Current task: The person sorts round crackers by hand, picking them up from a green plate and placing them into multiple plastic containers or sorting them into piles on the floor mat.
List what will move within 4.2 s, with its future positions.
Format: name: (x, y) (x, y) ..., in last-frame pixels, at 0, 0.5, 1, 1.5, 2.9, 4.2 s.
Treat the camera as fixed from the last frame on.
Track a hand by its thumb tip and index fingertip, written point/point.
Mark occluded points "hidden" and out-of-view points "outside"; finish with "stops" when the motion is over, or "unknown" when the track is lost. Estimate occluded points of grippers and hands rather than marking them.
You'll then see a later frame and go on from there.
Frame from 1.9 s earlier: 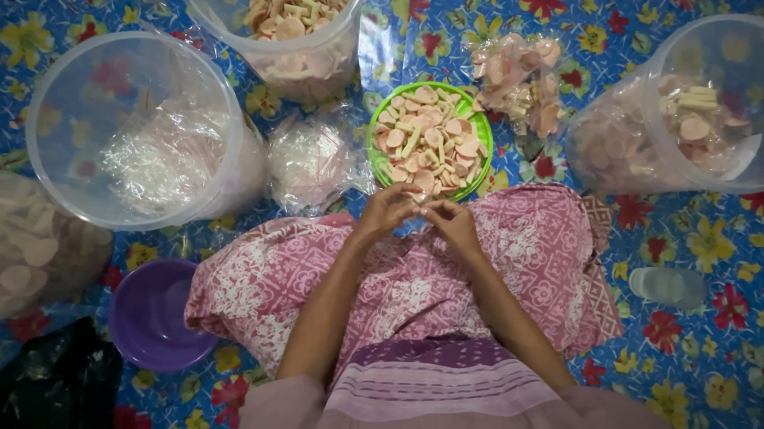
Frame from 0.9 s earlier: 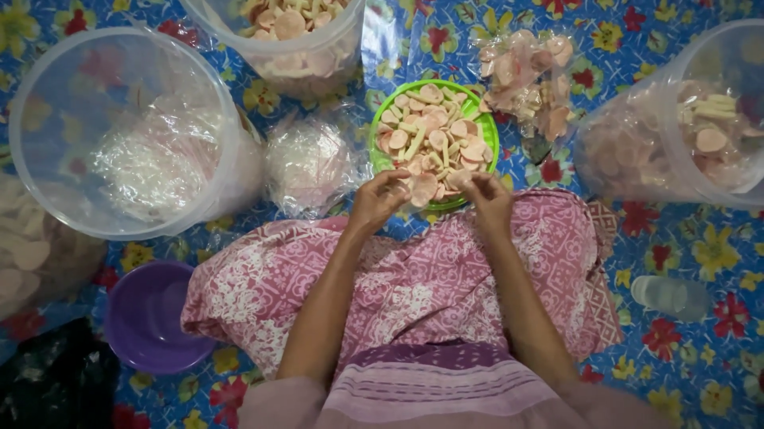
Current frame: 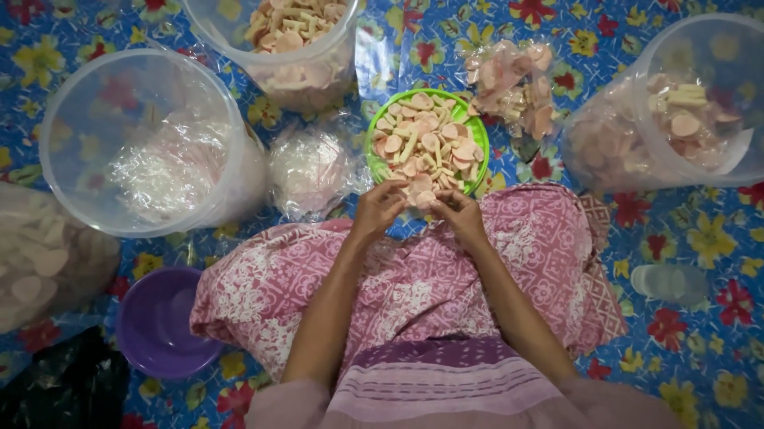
small clear plastic cracker bag: (418, 195) (420, 196) (419, 199) (421, 199) (502, 109) (500, 86)
left hand: (409, 206)/(409, 185) (413, 207)/(413, 184) (420, 203)/(419, 183) (421, 205)/(418, 198) (372, 177)/(374, 169) (304, 167)/(311, 168)
right hand: (433, 204)/(437, 195) (433, 203)/(436, 195) (425, 206)/(427, 193) (423, 211)/(422, 203) (519, 123)/(517, 117) (427, 210)/(423, 201)

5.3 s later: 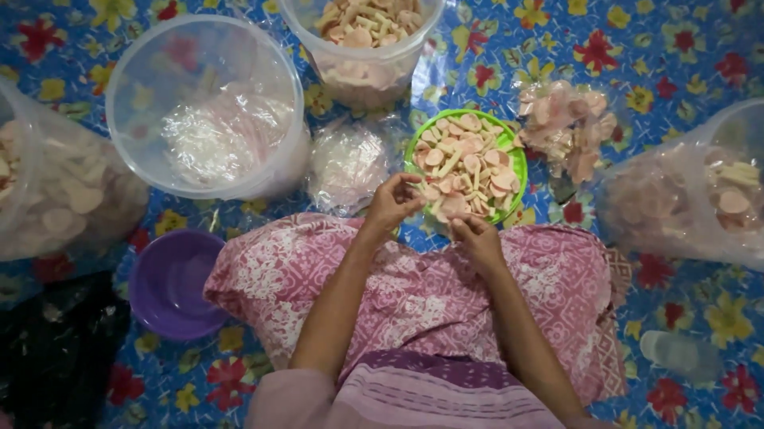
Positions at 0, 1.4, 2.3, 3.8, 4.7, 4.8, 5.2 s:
small clear plastic cracker bag: (434, 210) (452, 218) (452, 230) (450, 207) (449, 209) (452, 209) (447, 206)
left hand: (424, 205)/(419, 180) (447, 217)/(438, 216) (448, 237)/(451, 217) (441, 211)/(439, 195) (447, 220)/(446, 192) stops
right hand: (455, 221)/(454, 220) (452, 224)/(459, 221) (458, 242)/(451, 229) (465, 201)/(467, 196) (458, 209)/(462, 201) (460, 209)/(463, 202) (449, 218)/(456, 200)

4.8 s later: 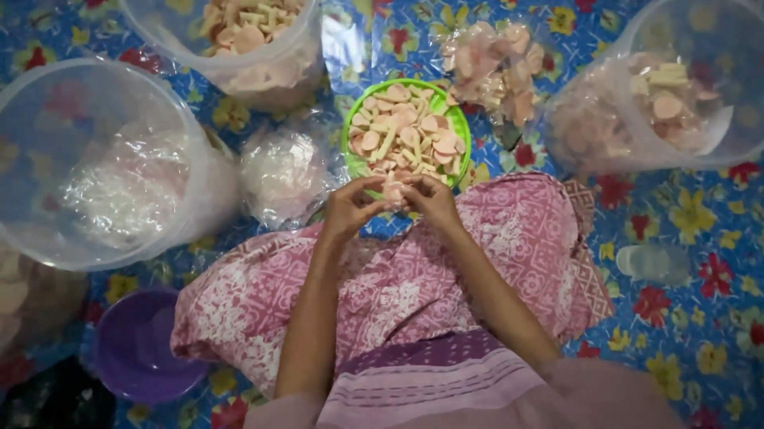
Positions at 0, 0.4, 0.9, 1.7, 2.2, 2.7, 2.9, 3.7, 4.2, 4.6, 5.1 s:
small clear plastic cracker bag: (395, 193) (388, 191) (388, 201) (391, 201) (373, 183) (373, 181) (375, 183) (374, 186) (370, 190) (375, 189) (388, 193)
small round pink cracker: hidden hidden hidden hidden hidden (381, 213) (381, 213) (381, 213) (378, 237) (381, 218) (400, 195)
large round pink cracker: hidden hidden hidden hidden hidden (402, 185) (403, 184) (417, 184) (436, 173) stops
left hand: (392, 208)/(383, 179) (391, 203)/(384, 178) (386, 200)/(382, 194) (391, 208)/(389, 183) (370, 189)/(366, 175) (368, 187)/(366, 173) (370, 189)/(366, 175) (368, 192)/(363, 177) (367, 195)/(360, 181) (370, 195)/(366, 180) (379, 202)/(379, 189)
right hand: (404, 190)/(406, 181) (394, 203)/(397, 182) (395, 211)/(395, 201) (399, 208)/(400, 210) (446, 166)/(446, 159) (408, 192)/(410, 175) (407, 182)/(410, 174) (425, 191)/(429, 184) (389, 226)/(381, 222) (385, 223)/(383, 212) (408, 193)/(412, 185)

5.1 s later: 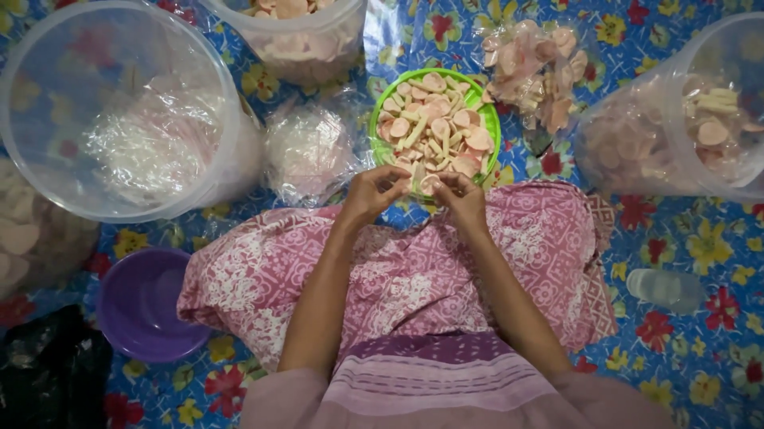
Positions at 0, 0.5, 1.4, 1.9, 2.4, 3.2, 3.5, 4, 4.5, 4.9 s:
small clear plastic cracker bag: (417, 181) (419, 179) (410, 187) (411, 200) (421, 193) (374, 175) (381, 175) (388, 177) (402, 187) (404, 192)
round pink cracker: hidden hidden hidden hidden hidden hidden hidden (424, 171) (420, 181) (413, 186)
left hand: (408, 189)/(410, 175) (409, 190)/(409, 175) (413, 196)/(413, 164) (419, 189)/(416, 182) (422, 195)/(417, 170) (370, 162)/(363, 144) (386, 174)/(368, 145) (396, 185)/(387, 152) (403, 194)/(402, 164) (407, 196)/(409, 167)
right hand: (436, 183)/(440, 175) (440, 182)/(447, 173) (424, 191)/(431, 177) (418, 203)/(423, 189) (426, 197)/(429, 191) (411, 172)/(414, 162) (411, 170)/(408, 160) (429, 172)/(436, 166) (427, 183)/(433, 176) (419, 185)/(424, 178)

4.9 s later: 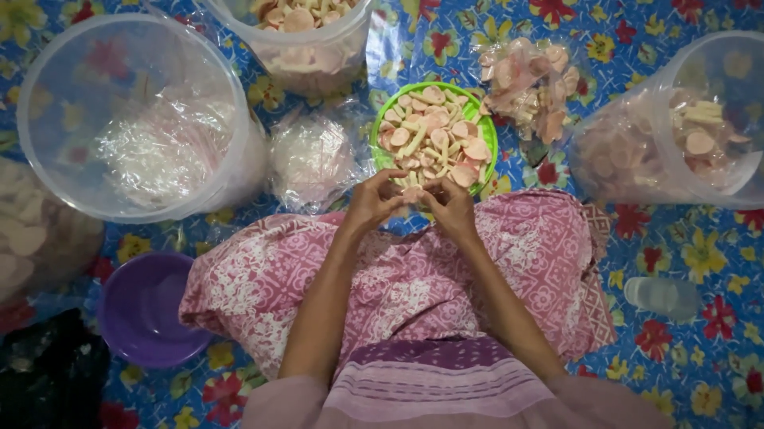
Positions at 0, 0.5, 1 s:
left hand: (407, 203)/(409, 175) (405, 188)/(406, 182) (405, 186)/(406, 186)

